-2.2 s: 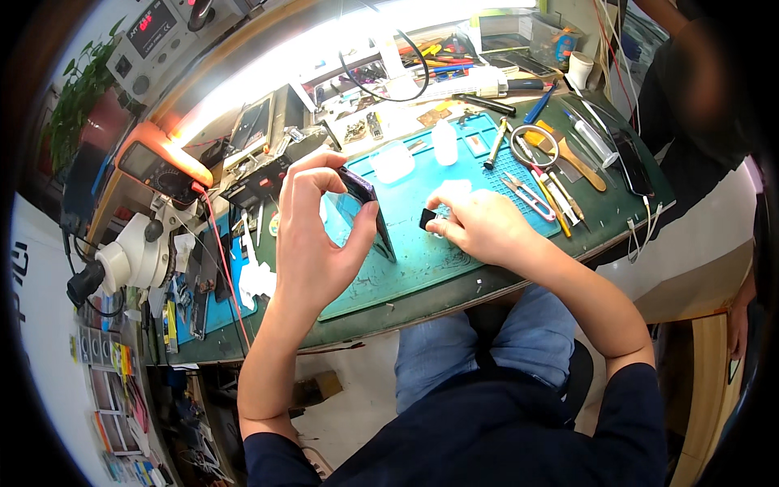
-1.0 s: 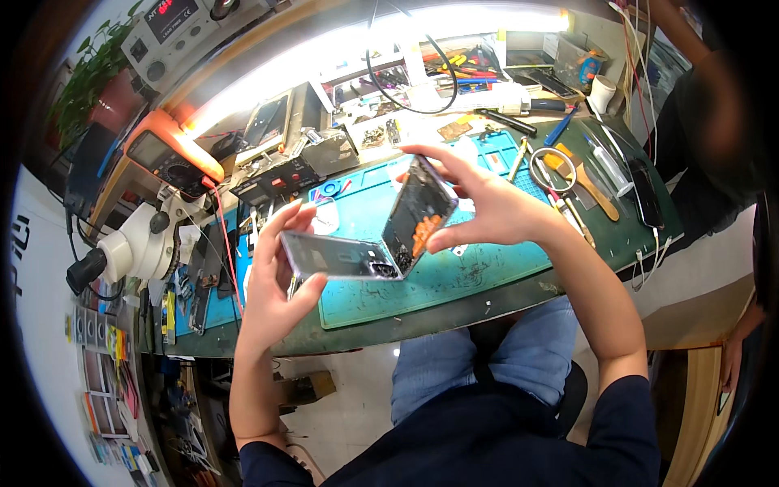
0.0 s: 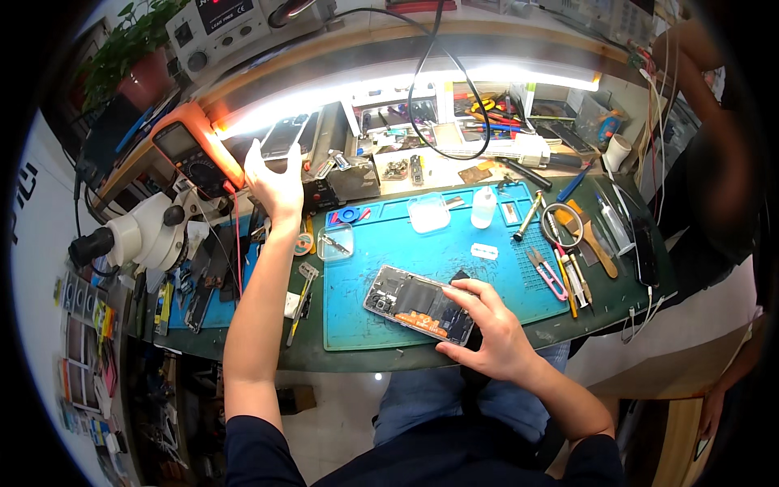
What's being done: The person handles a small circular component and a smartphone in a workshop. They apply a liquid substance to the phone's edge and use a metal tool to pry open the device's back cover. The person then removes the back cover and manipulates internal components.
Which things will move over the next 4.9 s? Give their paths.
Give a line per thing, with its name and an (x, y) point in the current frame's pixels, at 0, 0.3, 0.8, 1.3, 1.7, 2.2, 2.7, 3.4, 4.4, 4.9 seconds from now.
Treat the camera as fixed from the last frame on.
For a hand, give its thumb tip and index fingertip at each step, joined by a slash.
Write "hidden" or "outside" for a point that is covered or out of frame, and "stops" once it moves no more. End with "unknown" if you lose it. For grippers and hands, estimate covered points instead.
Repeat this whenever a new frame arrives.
smartphone body with exposed internals: (420, 306) (419, 305) (420, 305) (400, 308) (399, 308) (398, 311) (440, 293) stops
small black pry tool with metal blade: (460, 278) (460, 278) (460, 278) (461, 282) (463, 283) (506, 252) (534, 254) stops
small translucent squeeze bottle: (483, 207) (483, 207) (483, 207) (483, 207) (483, 207) (483, 207) (483, 207) (564, 8) hidden hidden
thin syringe with red tip: (579, 275) (579, 275) (579, 275) (579, 275) (579, 275) (579, 275) (579, 275) (579, 275) (588, 264) (595, 224)
left hand: (295, 146)/(256, 141) (308, 154)/(265, 145) (309, 158)/(258, 149) (372, 339)/(364, 252) (368, 330)/(372, 253) (367, 336)/(372, 258) (415, 330)/(410, 249) (393, 285)/(368, 233) (404, 303)/(376, 238) (389, 285)/(358, 230)
right hand: (445, 348)/(450, 290) (443, 346)/(448, 291) (443, 346)/(450, 287) (478, 290)/(474, 267) (478, 297)/(468, 272) (512, 262)/(513, 250) (537, 236)/(542, 207) (559, 4)/outside (588, 258)/(594, 243) (589, 233)/(599, 223)

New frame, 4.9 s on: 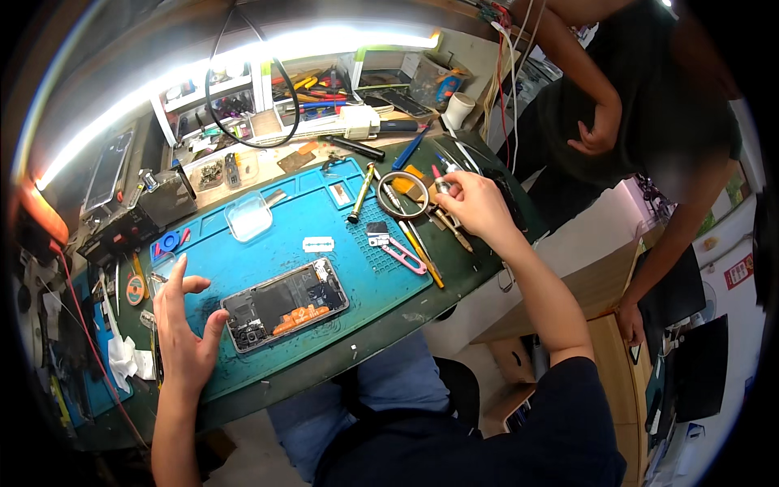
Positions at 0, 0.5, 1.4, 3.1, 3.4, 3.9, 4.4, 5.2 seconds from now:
thin syringe with red tip: (442, 185) (440, 201) stops
empty clear square plastic box: (248, 217) (248, 217) (248, 217) (248, 217) (248, 217) (247, 216) (230, 239) (223, 237)
left hand: (228, 313)/(180, 259) (212, 316)/(165, 263) outside (246, 290)/(256, 274) (250, 298)/(259, 281) (240, 265)/(237, 247) (226, 265)/(222, 242) (262, 275)/(250, 220)
right hand: (437, 196)/(447, 183) (447, 245)/(456, 240) (377, 170)/(378, 147) (252, 254)/(220, 221) (266, 255)/(225, 225) (258, 271)/(225, 234) (260, 254)/(220, 217) (253, 258)/(211, 221)

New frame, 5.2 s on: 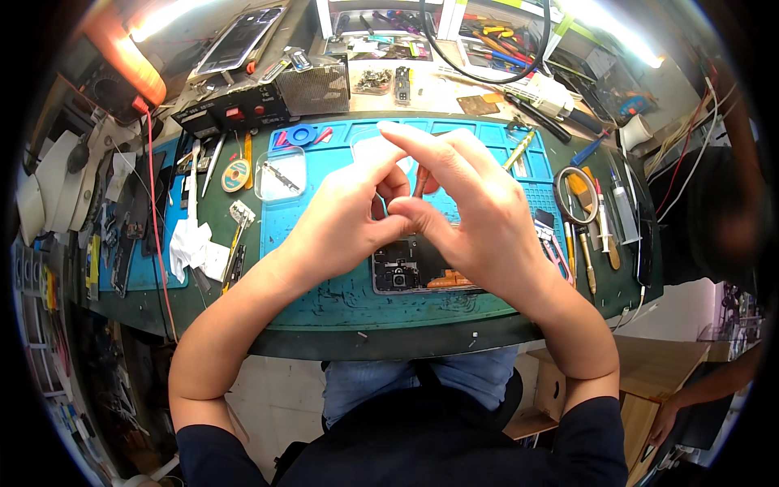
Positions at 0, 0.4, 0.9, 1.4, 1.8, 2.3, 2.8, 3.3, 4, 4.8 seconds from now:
precision screwdriver: (420, 185) (426, 184) (440, 191) (436, 201) (428, 214) (434, 206) (431, 204) (442, 203) (437, 223) (434, 232)
left hand: (413, 216)/(424, 150) (418, 222)/(428, 172) (402, 229)/(402, 215) (393, 228)/(395, 211) (376, 169)/(376, 158) (391, 211)/(417, 156) (422, 242)/(419, 195) (408, 245)/(404, 220) (399, 264)/(406, 252) (428, 277)/(418, 241)
right hand: (421, 196)/(392, 133) (424, 196)/(401, 125) (440, 201)/(421, 127) (437, 216)/(411, 145) (430, 232)/(397, 178) (443, 215)/(410, 155) (433, 221)/(404, 154) (433, 212)/(414, 138) (427, 242)/(403, 173) (428, 259)/(394, 195)

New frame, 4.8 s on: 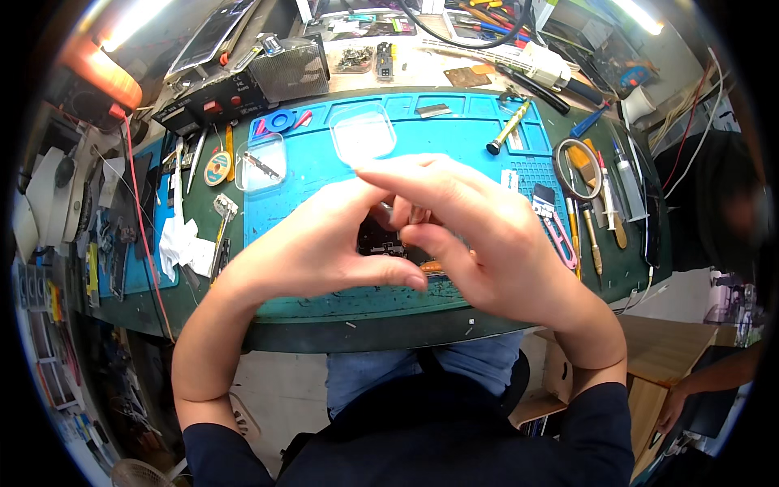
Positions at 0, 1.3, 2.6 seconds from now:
left hand: (416, 262)/(403, 224) (382, 251)/(377, 232) (406, 253)/(402, 212)
right hand: (412, 243)/(364, 175) (411, 228)/(372, 154) (398, 238)/(346, 181)

